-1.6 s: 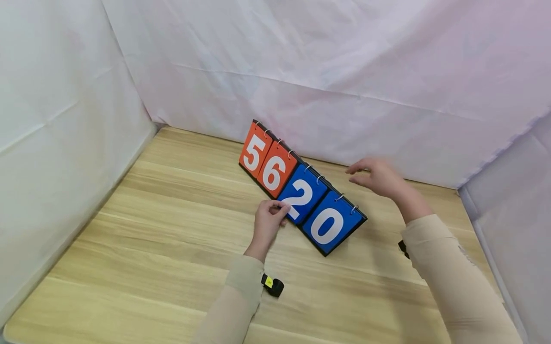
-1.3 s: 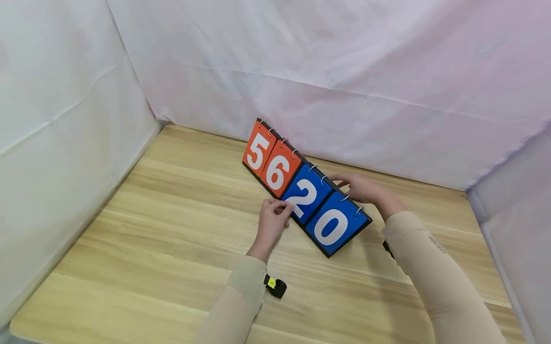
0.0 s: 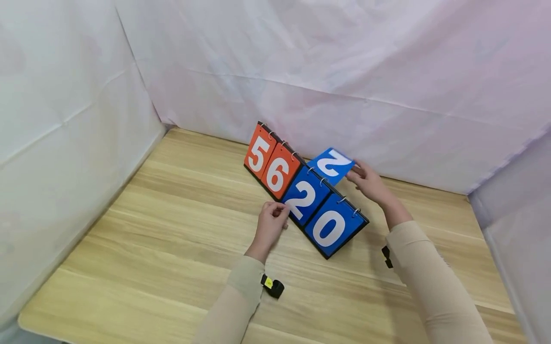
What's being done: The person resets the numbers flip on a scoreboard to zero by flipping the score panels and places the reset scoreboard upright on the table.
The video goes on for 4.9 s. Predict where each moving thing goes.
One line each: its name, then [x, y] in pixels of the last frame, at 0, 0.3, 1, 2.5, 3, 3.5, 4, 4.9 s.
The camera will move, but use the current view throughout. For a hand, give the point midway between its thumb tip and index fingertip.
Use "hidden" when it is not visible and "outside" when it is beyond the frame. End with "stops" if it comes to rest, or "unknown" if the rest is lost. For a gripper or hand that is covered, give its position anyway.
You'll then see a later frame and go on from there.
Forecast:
right hand: [348, 167] [348, 171] [338, 173] [315, 207] [357, 172] [331, 189] [328, 196] [323, 183]

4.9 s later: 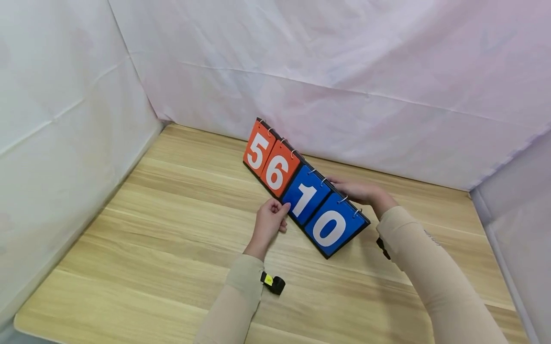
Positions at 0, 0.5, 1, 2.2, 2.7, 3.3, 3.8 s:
left hand: [288, 209] [292, 210] [291, 208] [265, 191] [282, 202] [283, 203] unknown
right hand: [324, 181] [336, 167] [366, 146] [291, 216] [294, 223] [351, 205] unknown

